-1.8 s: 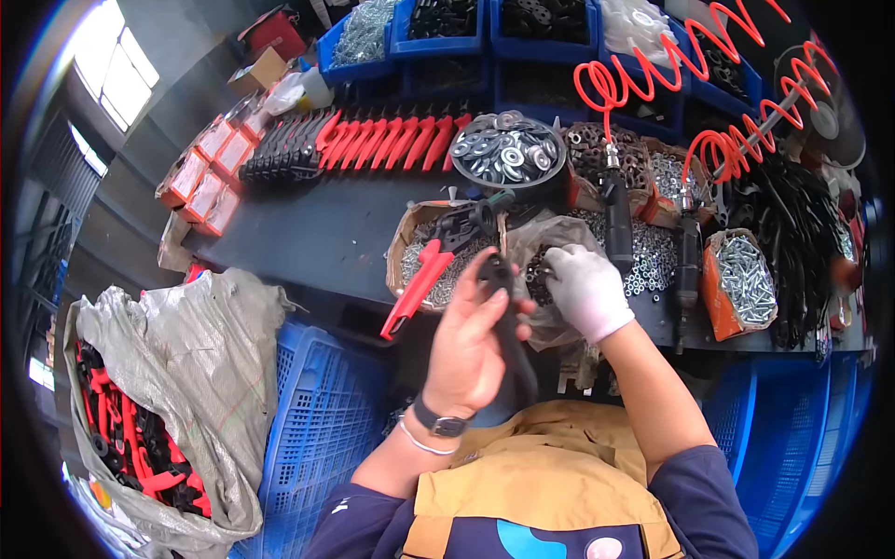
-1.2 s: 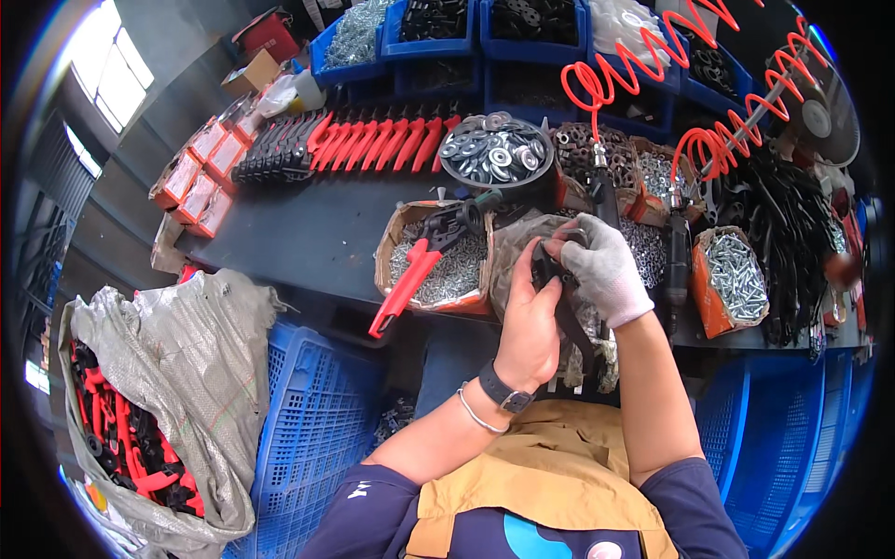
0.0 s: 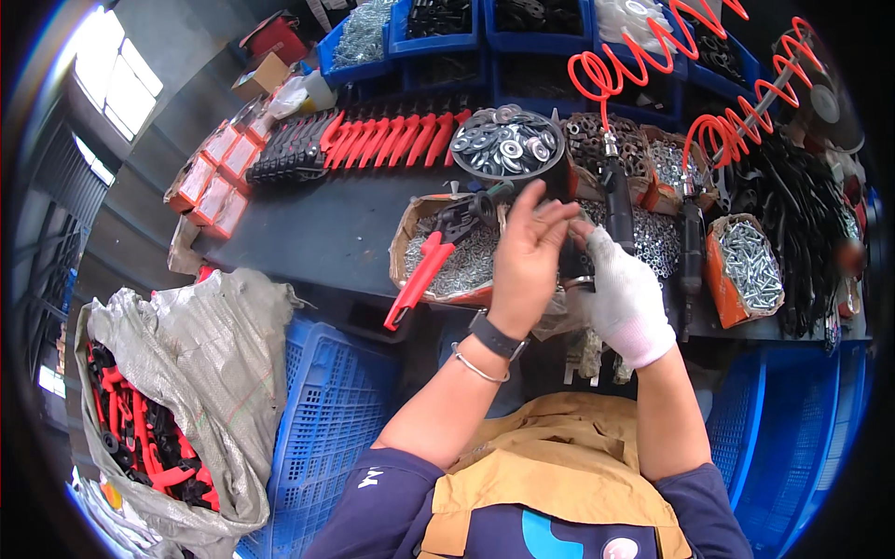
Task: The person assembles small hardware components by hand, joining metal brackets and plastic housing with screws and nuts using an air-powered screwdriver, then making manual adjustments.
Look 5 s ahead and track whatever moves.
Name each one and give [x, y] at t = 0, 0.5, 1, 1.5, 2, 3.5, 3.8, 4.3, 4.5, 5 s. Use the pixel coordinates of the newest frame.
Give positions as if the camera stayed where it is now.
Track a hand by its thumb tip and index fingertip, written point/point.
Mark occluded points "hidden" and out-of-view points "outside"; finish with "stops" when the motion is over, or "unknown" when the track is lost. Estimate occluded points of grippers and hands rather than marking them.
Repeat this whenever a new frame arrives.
red-handled tool body: [438, 249] [438, 249] [438, 249] [438, 249] [438, 249] [666, 338] [690, 349] [700, 350] [704, 357] [683, 347]
black lever handle: [576, 260] [577, 257] [628, 249] [629, 298] [601, 303] [670, 381] [692, 390] [690, 395] [698, 403] [689, 393]
small metal wrench: [578, 281] [583, 287] [665, 256] hidden hidden hidden hidden hidden hidden hidden
left hand: [557, 220]/[536, 183] [567, 241]/[573, 219] [586, 256]/[585, 237] [565, 244]/[563, 239] [595, 232]/[590, 228] [668, 354]/[658, 323] [694, 364]/[683, 330] [704, 370]/[696, 333] [710, 377]/[704, 339] [687, 360]/[680, 335]
right hand: [575, 288]/[582, 227] [582, 292]/[586, 228] [629, 256]/[629, 206] [626, 249]/[617, 246] [608, 251]/[597, 240] [746, 275]/[744, 275] [759, 248]/[760, 240] [681, 365]/[682, 332] [695, 365]/[698, 332] [729, 328]/[727, 321]

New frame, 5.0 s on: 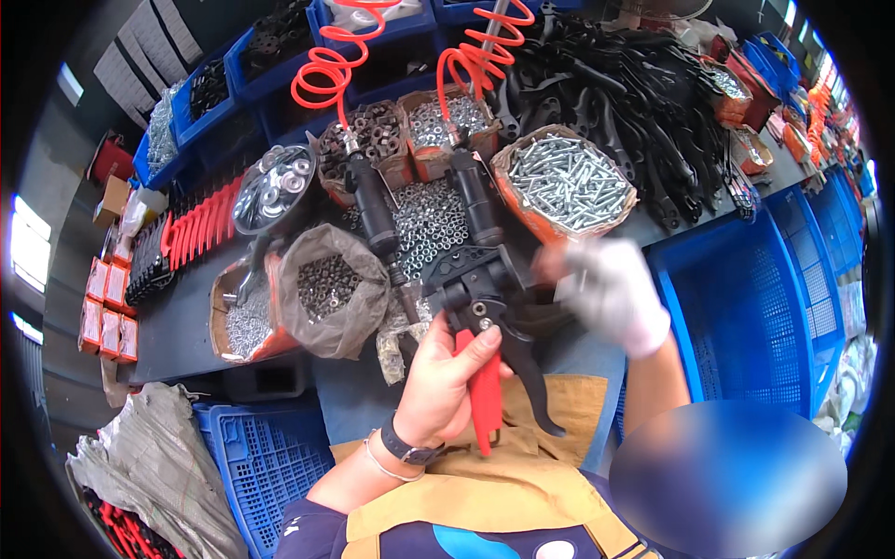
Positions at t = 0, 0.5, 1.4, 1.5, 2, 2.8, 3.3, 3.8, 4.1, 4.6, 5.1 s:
red-handled tool body: [473, 324] [475, 330] [412, 372] [398, 372] [406, 390] [315, 332] [314, 315] [374, 324] [429, 337] [441, 348] [375, 341]
black lever handle: [523, 366] [518, 377] [437, 450] [429, 449] [427, 461] [377, 363] [372, 357] [415, 368] [454, 386] [478, 413] [433, 373]
slim black air screwdriver: [475, 200] [475, 200] [475, 200] [475, 200] [475, 200] [475, 200] [474, 196] [560, 186] [471, 390] [436, 447] [524, 214]
silver bolt: hidden hidden [443, 377] [430, 374] [443, 392] [367, 354] [328, 331] [398, 319] [397, 322] [394, 328] [392, 333]
silver bolt: hidden hidden [444, 355] [437, 353] [447, 370] [359, 338] [318, 319] [394, 304] [391, 308] [386, 314] [382, 319]
left hand: [497, 333]/[488, 304] [467, 320]/[484, 313] [384, 369]/[445, 343] [375, 367]/[430, 349] [381, 373]/[445, 347] [292, 343]/[345, 287] [296, 326]/[345, 290] [398, 330]/[395, 303] [458, 352]/[444, 319] [474, 362]/[467, 335] [396, 337]/[397, 316]
right hand: [562, 268]/[559, 260] [590, 151]/[580, 140] [450, 378]/[454, 340] [473, 363]/[483, 330] [461, 382]/[437, 352] [459, 300]/[462, 273] [491, 233]/[494, 219] [543, 202]/[602, 107] [510, 432]/[578, 244] [447, 441]/[486, 328] [473, 220]/[497, 166]

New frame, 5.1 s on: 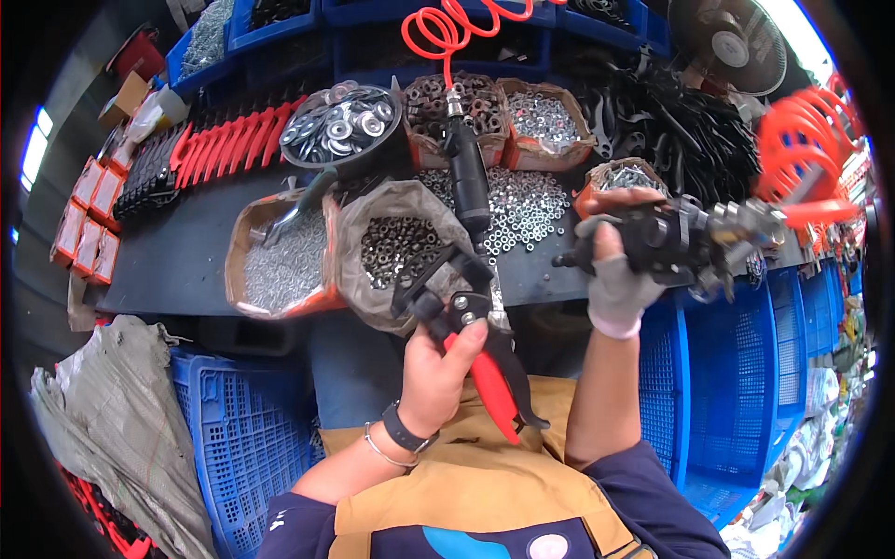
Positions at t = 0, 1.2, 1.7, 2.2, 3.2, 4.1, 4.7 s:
red-handled tool body: [456, 324] [439, 310] [464, 334] [418, 313] [364, 314] [498, 322] [425, 296]
black lever handle: [508, 366] [468, 371] [499, 395] [465, 391] [433, 369] [518, 393] [476, 362]
slim black air screwdriver: [657, 240] [543, 177] [543, 177] [543, 177] [543, 177] [684, 419] [645, 221]
thick black air screwdriver: [467, 177] [657, 251] [659, 430] [465, 148] [457, 176] stops
silver bolt: [468, 319] hidden hidden [407, 329] hidden hidden [442, 291]
silver bolt: [460, 302] hidden hidden [398, 310] hidden [526, 308] [439, 270]
left hand: [478, 324]/[473, 301] [461, 331]/[439, 297] [493, 350]/[480, 312] [406, 338]/[457, 295] [394, 354]/[372, 270] [527, 362]/[506, 324] [465, 324]/[453, 293]
right hand: [603, 230]/[636, 190] [699, 241]/[652, 99] [641, 478]/[762, 285] [450, 166]/[482, 137] [501, 260]/[503, 257] [625, 444]/[729, 349] [597, 204]/[631, 167]

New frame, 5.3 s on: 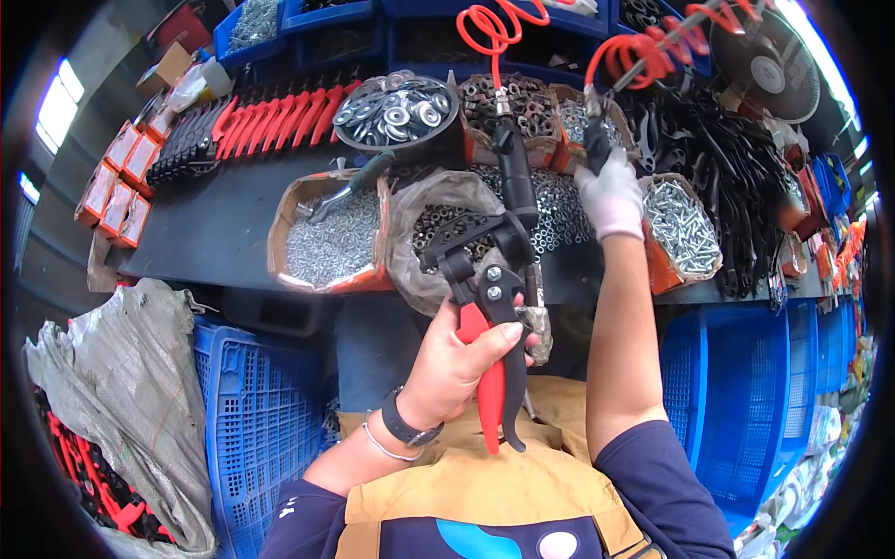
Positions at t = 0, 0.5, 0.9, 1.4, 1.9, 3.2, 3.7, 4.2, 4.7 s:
red-handled tool body: [478, 291] [448, 296] [477, 308] [418, 319] [314, 275] [227, 136] [227, 134] [203, 138] [228, 145]
black lever handle: [513, 370] [473, 363] [501, 383] [464, 383] [349, 373] [230, 118] [230, 116] [204, 118] [231, 127]
slim black air screwdriver: [598, 151] [598, 167] [598, 182] stops
thick black air screwdriver: [513, 170] [623, 171] [699, 380] [627, 175] [507, 163] stops
silver bolt: [494, 292] [482, 293] [472, 293] [460, 293] hidden hidden hidden hidden hidden
silver bolt: [494, 274] [481, 274] [471, 273] [458, 273] hidden hidden hidden hidden hidden
left hand: [514, 328]/[504, 285] [495, 329]/[474, 292] [524, 338]/[503, 302] [476, 325]/[469, 288] [383, 307]/[423, 272] [234, 126]/[249, 123] [234, 130]/[250, 127] [228, 221]/[230, 212] [221, 167]/[226, 170]
right hand: [583, 168]/[613, 160] [603, 168]/[625, 117] [726, 411]/[804, 261] [605, 137]/[616, 104] [467, 232]/[473, 216] [505, 351]/[501, 333] [494, 349]/[494, 336] [476, 338]/[493, 336] [472, 355]/[486, 348]

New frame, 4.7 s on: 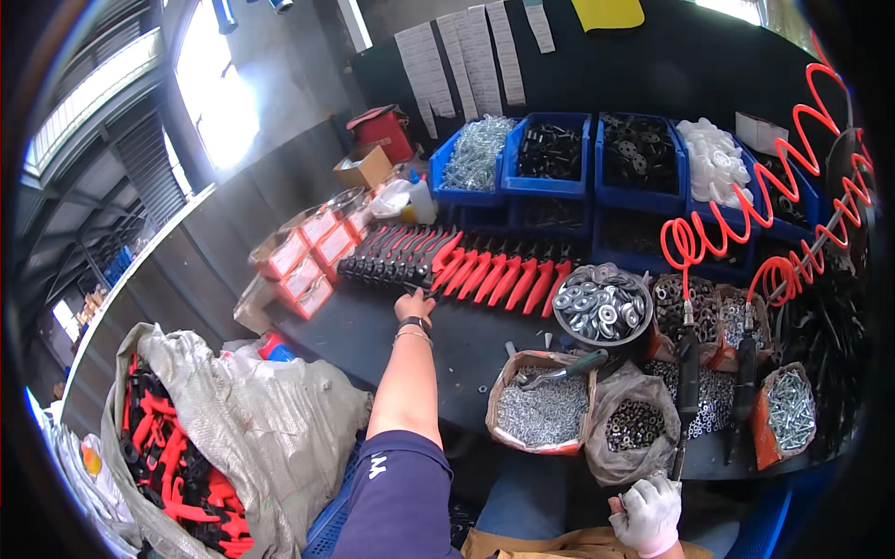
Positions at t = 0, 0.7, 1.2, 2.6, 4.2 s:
red-handled tool body: hidden hidden hidden [530, 372] [528, 391]
small metal wrench: [621, 502] [616, 509] [613, 513] [836, 324] hidden
left hand: [420, 284]/[422, 287] [410, 293]/[408, 295] [190, 475]/[174, 463] [524, 378]/[511, 348] [631, 420]/[630, 403]
right hand: [617, 506]/[631, 502] [618, 500]/[631, 499] [625, 490]/[636, 487] [824, 324]/[833, 327] [637, 407]/[639, 405]

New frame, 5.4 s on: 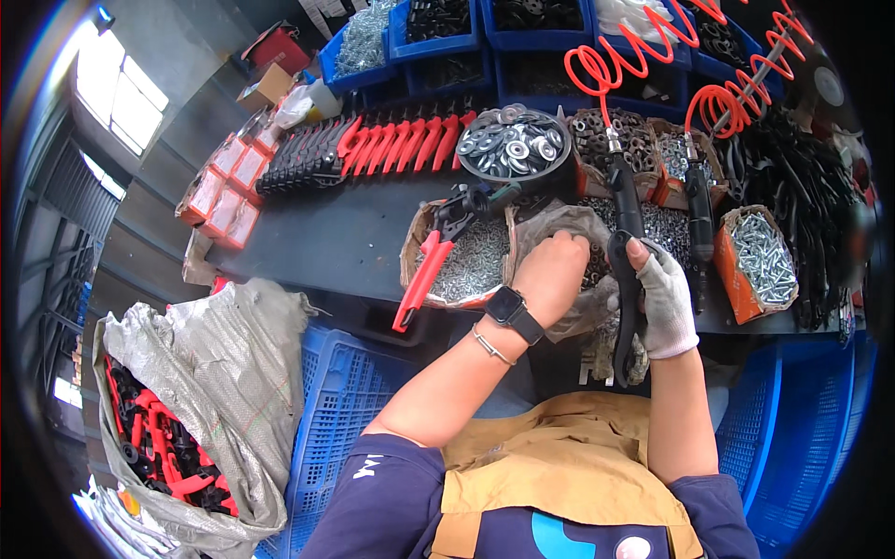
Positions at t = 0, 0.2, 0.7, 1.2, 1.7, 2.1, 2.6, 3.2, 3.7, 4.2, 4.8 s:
red-handled tool body: [436, 249] [436, 249] [436, 249] [436, 249] [436, 249] [436, 249] [436, 249] [434, 234] [565, 288] [670, 342] [686, 343]
black lever handle: [625, 300] [623, 302] [620, 305] [623, 309] [625, 316] [611, 311] [616, 326] [640, 329] [650, 364] [689, 401] [702, 393]
left hand: [571, 262]/[574, 259] [576, 245]/[577, 238] [562, 273]/[564, 272] [567, 276]/[570, 274] [554, 278]/[561, 275] [597, 242]/[590, 238] [621, 264]/[622, 248] [449, 223]/[412, 218] [564, 282]/[574, 274] [688, 374]/[682, 335] [704, 364]/[695, 330]
right hand: [632, 241]/[619, 247] [631, 241]/[619, 248] [631, 246]/[618, 256] [635, 253]/[621, 259] [640, 262]/[624, 264] [630, 255]/[614, 258] [633, 266]/[617, 266] [649, 269]/[639, 274] [640, 313]/[641, 309] [695, 354]/[684, 330] [764, 277]/[768, 268]

